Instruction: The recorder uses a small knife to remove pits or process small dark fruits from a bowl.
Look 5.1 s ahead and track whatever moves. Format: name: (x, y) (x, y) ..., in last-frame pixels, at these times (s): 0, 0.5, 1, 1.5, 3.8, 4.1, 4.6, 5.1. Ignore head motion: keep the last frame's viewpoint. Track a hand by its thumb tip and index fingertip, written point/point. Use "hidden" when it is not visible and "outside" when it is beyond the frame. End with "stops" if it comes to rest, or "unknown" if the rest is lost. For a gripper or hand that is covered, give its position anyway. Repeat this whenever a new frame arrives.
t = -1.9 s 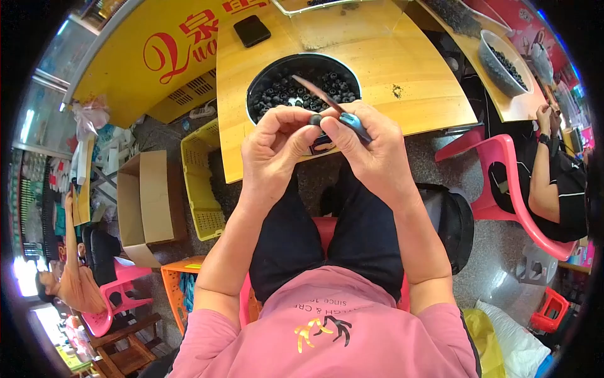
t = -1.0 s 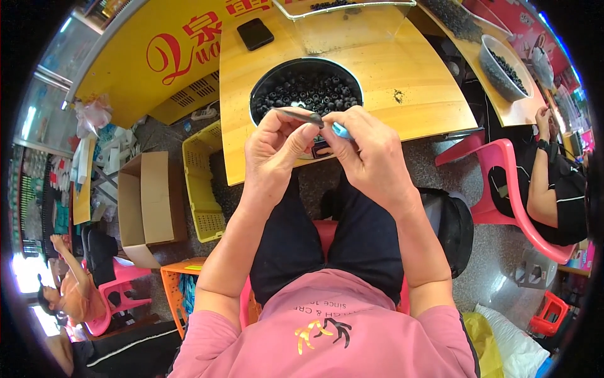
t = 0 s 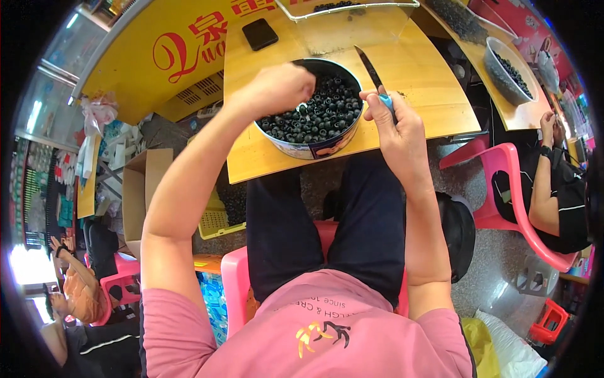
small knife with blue handle: (379, 87) (368, 91) (359, 104) (363, 105) (326, 123) (331, 124) (346, 112) (385, 97)
small dark round fruit: hidden (319, 93) (328, 118) (329, 130) (299, 129) (305, 129) (319, 136) hidden
left hand: (304, 94)/(304, 93) (319, 103)/(317, 95) (327, 128)/(325, 115) (327, 143)/(328, 118) (293, 136)/(295, 125) (298, 138)/(300, 125) (316, 148)/(315, 131) outside
right hand: (373, 98)/(367, 98) (360, 102)/(354, 104) (343, 113)/(334, 117) (342, 121)/(337, 125) (341, 130)/(338, 114) (336, 135)/(336, 121) (331, 129)/(326, 130) (370, 105)/(358, 110)

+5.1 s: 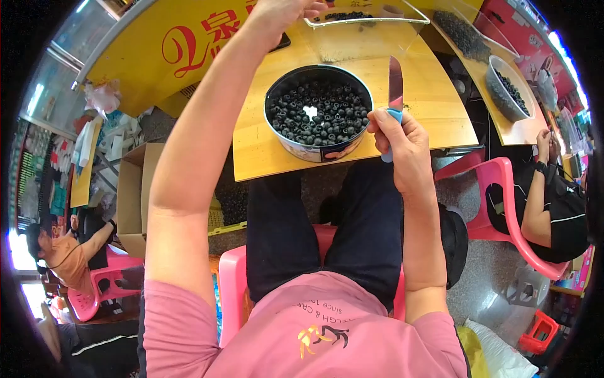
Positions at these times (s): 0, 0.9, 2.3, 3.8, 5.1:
small knife with blue handle: (395, 106) hidden (384, 109) (366, 109) (409, 101)
small dark round fruit: hidden hidden (352, 124) (333, 136) hidden
left hand: outside (327, 111)/(327, 103) (345, 134)/(346, 119) (328, 145)/(331, 133) (324, 111)/(324, 104)

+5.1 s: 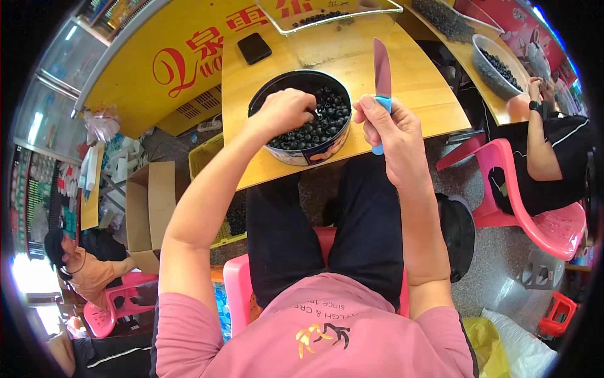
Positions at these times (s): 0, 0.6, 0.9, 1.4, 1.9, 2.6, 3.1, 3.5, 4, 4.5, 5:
small knife with blue handle: (383, 94) (361, 101) (351, 108) (355, 108) (350, 108) (312, 133) (314, 131) (312, 133) (351, 105) (351, 111) (375, 97)
small dark round fruit: hidden (329, 103) (324, 120) (325, 125) (322, 129) (305, 125) (305, 126) (304, 127) (300, 133) (319, 133) hidden
left hand: (309, 115)/(309, 108) (326, 115)/(324, 100) (324, 130)/(321, 115) (321, 132)/(321, 120) (317, 136)/(316, 127) (300, 137)/(296, 122) (299, 140)/(296, 123) (297, 141)/(294, 125) (298, 144)/(294, 131) (315, 143)/(316, 127) (284, 5)/outside
right hand: (368, 100)/(357, 106) (345, 108)/(337, 110) (333, 120)/(328, 118) (335, 122)/(330, 122) (335, 121)/(328, 123) (325, 137)/(322, 123) (327, 135)/(322, 120) (326, 135)/(321, 120) (342, 116)/(342, 106) (328, 125)/(326, 128) (357, 102)/(351, 111)

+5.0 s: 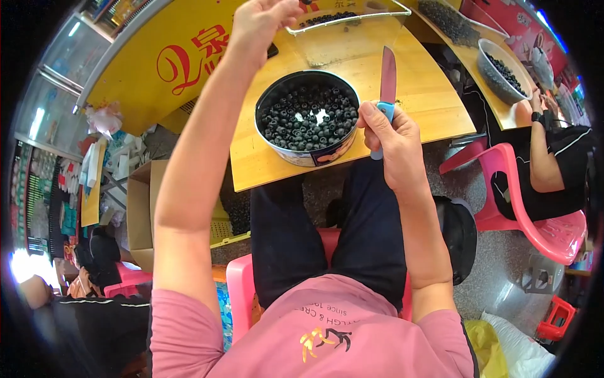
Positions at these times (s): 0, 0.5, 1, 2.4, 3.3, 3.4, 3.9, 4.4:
small knife with blue handle: (387, 100) (393, 98) (371, 106) (331, 128) (327, 130) (326, 131) (353, 113) (336, 121)
small dark round fruit: hidden hidden (342, 117) (323, 123) (319, 125) (318, 126) (326, 139) (319, 131)
left hand: (297, 4)/outside (316, 118)/(312, 112) (345, 125)/(340, 111) (322, 134)/(320, 124) (318, 137)/(316, 124) (317, 139)/(316, 126) (326, 147)/(325, 131) (316, 144)/(314, 128)
right hand: (369, 104)/(362, 113) (374, 103)/(368, 110) (357, 111)/(349, 113) (339, 136)/(341, 122) (342, 135)/(337, 117) (342, 134)/(337, 118) (338, 129)/(328, 125) (341, 132)/(339, 118)

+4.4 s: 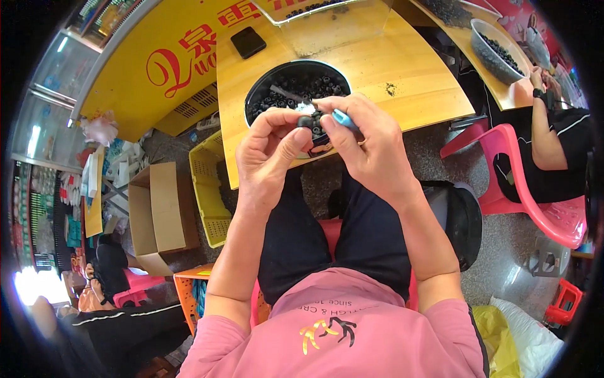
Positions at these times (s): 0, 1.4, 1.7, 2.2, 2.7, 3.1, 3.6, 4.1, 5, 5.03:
small knife with blue handle: (323, 110) (344, 105) (375, 84) (377, 83) (367, 87) (358, 92) (361, 92) (348, 97) (312, 119) (312, 115)
small dark round fruit: (306, 122) (319, 128) (288, 8) hidden hidden hidden hidden hidden hidden hidden
small dark round fruit: hidden hidden hidden hidden (311, 85) (329, 98) (327, 105) (318, 114) (300, 118) (298, 122)
left hand: (304, 135)/(301, 119) (319, 138)/(316, 121) (283, 15)/(283, 8) (291, 102)/(289, 95) (306, 95)/(307, 86) (326, 107)/(323, 91) (327, 116)/(325, 99) (317, 124)/(315, 110) (296, 129)/(297, 119) (296, 131)/(297, 120)
right hand: (329, 120)/(326, 106) (330, 113)/(324, 123) (358, 89)/(347, 98) (361, 86)/(350, 96) (351, 90)/(341, 100) (343, 95)/(330, 106) (340, 101)/(333, 103) (332, 107)/(328, 105) (329, 121)/(324, 106) (330, 120)/(325, 104)

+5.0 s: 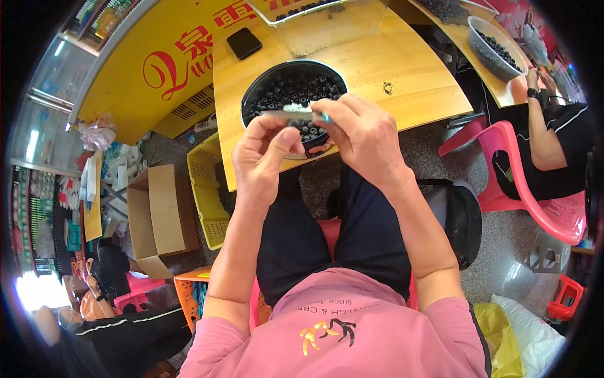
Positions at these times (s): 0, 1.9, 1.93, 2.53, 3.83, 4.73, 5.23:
small knife with blue handle: (310, 116) (330, 98) (333, 97) (347, 92) (344, 96) (327, 108) (368, 78)
small dark round fruit: (295, 123) (306, 124) (304, 123) (314, 101) hidden hidden hidden
left hand: (293, 132)/(294, 122) (304, 134)/(304, 123) (304, 132)/(303, 122) (310, 110)/(308, 100) (314, 123)/(314, 111) (314, 116)/(315, 107) outside
right hand: (328, 120)/(322, 105) (329, 111)/(327, 104) (325, 112)/(325, 106) (337, 100)/(324, 105) (330, 110)/(317, 109) (337, 115)/(332, 98) (362, 86)/(356, 79)

